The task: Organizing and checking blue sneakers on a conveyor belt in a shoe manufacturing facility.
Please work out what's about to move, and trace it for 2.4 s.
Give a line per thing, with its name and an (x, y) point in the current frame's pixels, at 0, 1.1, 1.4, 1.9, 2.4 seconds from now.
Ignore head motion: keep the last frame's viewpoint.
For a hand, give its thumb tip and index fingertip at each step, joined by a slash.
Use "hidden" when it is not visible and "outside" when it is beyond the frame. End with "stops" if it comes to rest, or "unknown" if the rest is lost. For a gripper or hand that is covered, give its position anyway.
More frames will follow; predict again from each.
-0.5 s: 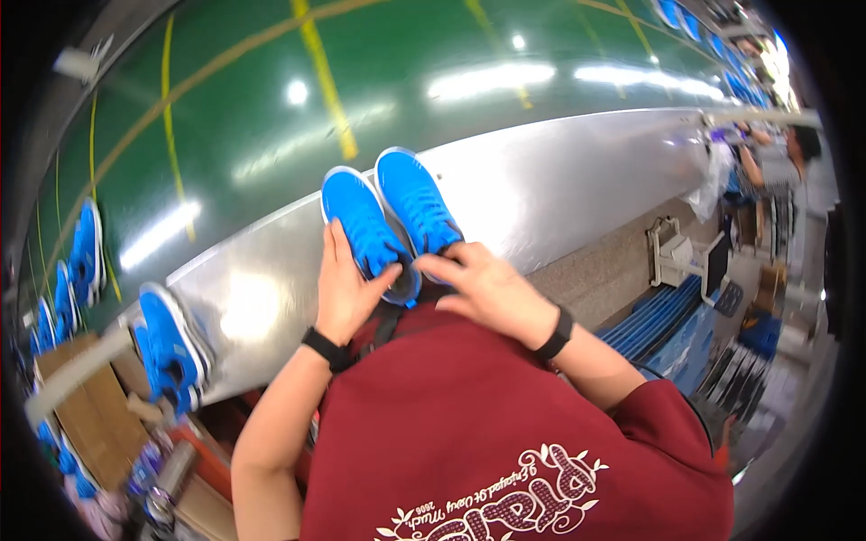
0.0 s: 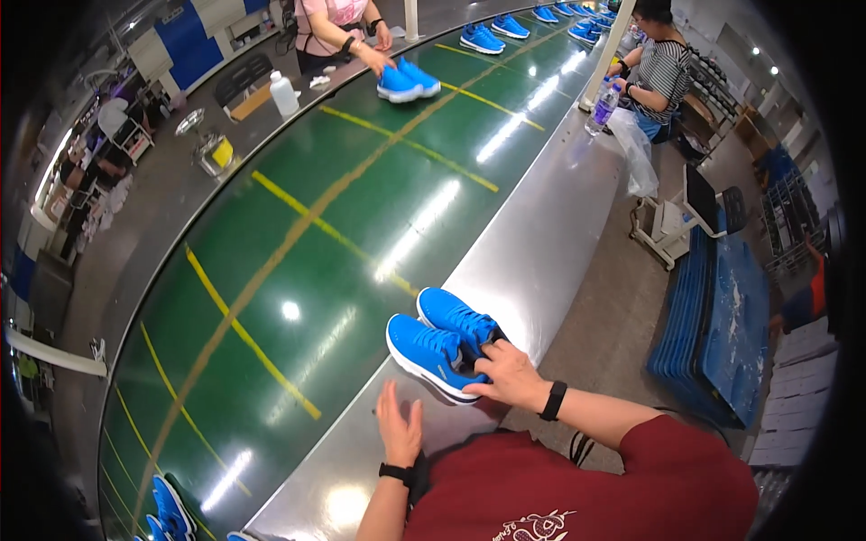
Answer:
blue sneaker with white sole: (433, 358) (396, 179) stops
blue sneaker with white sole: (460, 322) (417, 160) stops
left hand: (426, 408)/(397, 382) (421, 416)/(383, 393) (425, 409)/(381, 386) (429, 400)/(387, 377) (450, 405)/(400, 383)
right hand: (468, 391)/(481, 372) (505, 330)/(508, 302) (501, 322)/(504, 300) (498, 320)/(501, 297) (491, 319)/(495, 295)

